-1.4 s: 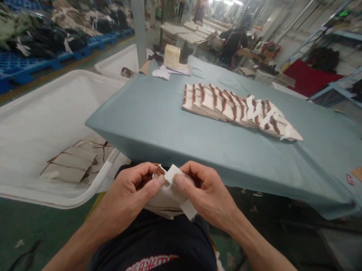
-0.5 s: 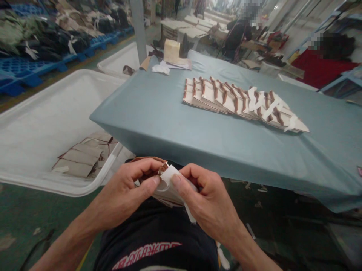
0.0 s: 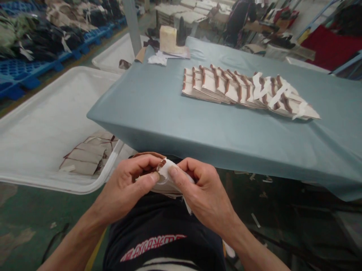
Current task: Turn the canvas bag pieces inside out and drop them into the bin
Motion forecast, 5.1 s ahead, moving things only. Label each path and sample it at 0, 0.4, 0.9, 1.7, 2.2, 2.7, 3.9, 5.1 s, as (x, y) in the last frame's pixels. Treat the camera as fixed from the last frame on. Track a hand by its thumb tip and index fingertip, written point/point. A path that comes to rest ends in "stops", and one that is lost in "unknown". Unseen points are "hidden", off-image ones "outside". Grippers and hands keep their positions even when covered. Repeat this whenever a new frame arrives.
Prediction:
cream canvas bag piece with brown trim: (161, 185) (162, 185) (158, 184) (159, 183) (169, 179) (176, 188) (159, 199) (168, 199)
white fabric strip: (174, 178) (171, 173) (170, 181) (181, 192) (185, 213) (185, 215) (174, 219) (169, 200)
left hand: (159, 174)/(168, 173) (165, 172)/(166, 173) (161, 162)/(156, 173) (165, 168)/(166, 176) (169, 175)/(163, 190) (172, 176)/(163, 189) (164, 179)/(158, 191) (173, 177)/(167, 187)
right hand: (171, 169)/(179, 185) (167, 167)/(174, 183) (163, 172)/(173, 187) (202, 199)/(202, 199) (170, 185)/(185, 179) (167, 181)/(192, 181) (166, 184)/(162, 166) (162, 184)/(175, 192)

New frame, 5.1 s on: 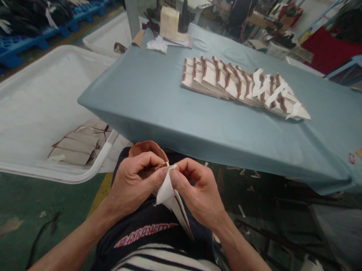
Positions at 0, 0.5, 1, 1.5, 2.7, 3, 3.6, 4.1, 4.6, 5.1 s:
cream canvas bag piece with brown trim: (164, 188) (160, 189) (147, 167) (146, 166) (143, 181) (150, 180) (167, 185) (165, 182) (160, 182) (158, 183)
white fabric strip: (166, 190) (165, 186) (161, 183) (167, 185) (162, 178) (166, 177) (182, 177) (179, 174) (174, 175) (172, 176)
left hand: (170, 167)/(164, 177) (163, 158)/(154, 163) (163, 155)/(152, 162) (165, 157)/(148, 160) (145, 166)/(148, 169) (148, 161)/(154, 167) (166, 160)/(167, 178) (165, 157)/(168, 172) (161, 157)/(166, 171) (157, 159)/(164, 171)
right hand: (159, 173)/(171, 182) (166, 165)/(169, 180) (166, 163)/(167, 175) (169, 168)/(169, 184) (149, 165)/(159, 176) (153, 163)/(161, 171) (173, 164)/(176, 175) (171, 159)/(175, 169) (166, 159)/(172, 170) (163, 160)/(170, 169)

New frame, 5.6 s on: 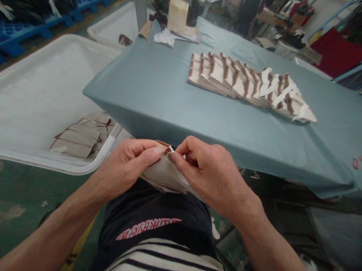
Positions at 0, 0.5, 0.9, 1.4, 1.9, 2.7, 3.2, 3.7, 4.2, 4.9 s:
cream canvas bag piece with brown trim: (164, 176) (167, 174) (167, 174) (166, 178) (166, 180) (165, 179) (166, 182) (166, 183) (180, 186) (180, 188)
white fabric strip: (179, 170) (176, 157) (175, 167) (176, 167) (176, 168) (170, 174) (174, 181) (181, 188) (188, 186) (189, 189)
left hand: (167, 153)/(171, 165) (166, 156)/(169, 163) (164, 161)/(170, 166) (161, 165)/(166, 169) (163, 166)/(167, 169) (165, 166)/(164, 173) (160, 169)/(164, 176) (173, 172)/(182, 178) (171, 161)/(173, 172) (167, 158)/(178, 163)
right hand: (174, 155)/(178, 164) (173, 153)/(175, 161) (175, 156)/(176, 166) (175, 158)/(169, 157) (178, 160)/(172, 168) (173, 162)/(172, 168) (163, 167)/(175, 166) (160, 170)/(164, 182) (185, 158)/(179, 140) (179, 165)/(184, 168)

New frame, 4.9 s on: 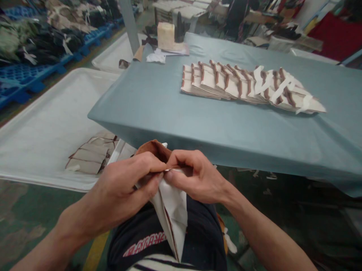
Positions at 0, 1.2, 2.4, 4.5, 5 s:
cream canvas bag piece with brown trim: (169, 200) (156, 207) (162, 212) (106, 170) hidden
white fabric strip: (178, 200) (167, 208) (173, 217) hidden hidden
left hand: (156, 171)/(166, 176) (149, 178)/(160, 177) (161, 184)/(154, 195) unknown
right hand: (168, 177)/(173, 180) (170, 181)/(166, 186) (167, 185)/(165, 194) (117, 226)/(154, 209) (142, 152)/(142, 147)

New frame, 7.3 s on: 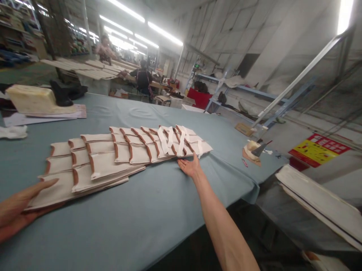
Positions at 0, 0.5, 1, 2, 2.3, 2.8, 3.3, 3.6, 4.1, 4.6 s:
row of overlapping canvas bag pieces: (136, 151) (138, 149) (141, 148) (143, 146) (149, 144) stops
cream canvas bag piece with brown trim: hidden hidden (65, 174) (54, 192) (50, 199) (59, 225) (125, 221) (140, 219) (132, 218) (126, 219)

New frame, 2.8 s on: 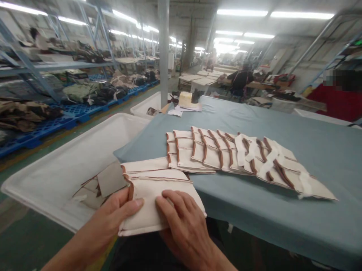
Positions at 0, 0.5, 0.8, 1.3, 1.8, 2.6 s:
cream canvas bag piece with brown trim: (156, 196) (197, 244) (210, 257) (199, 240) (191, 228) (183, 253)
left hand: (153, 206)/(157, 192) (175, 236)/(176, 223) (186, 222)/(193, 220) (187, 215)/(190, 218) (183, 224)/(191, 230) (178, 246)/(179, 263)
right hand: (162, 218)/(157, 201) (216, 253)/(201, 249) (226, 262)/(212, 255) (212, 238)/(201, 235) (200, 235)/(194, 232) (180, 247)/(184, 255)

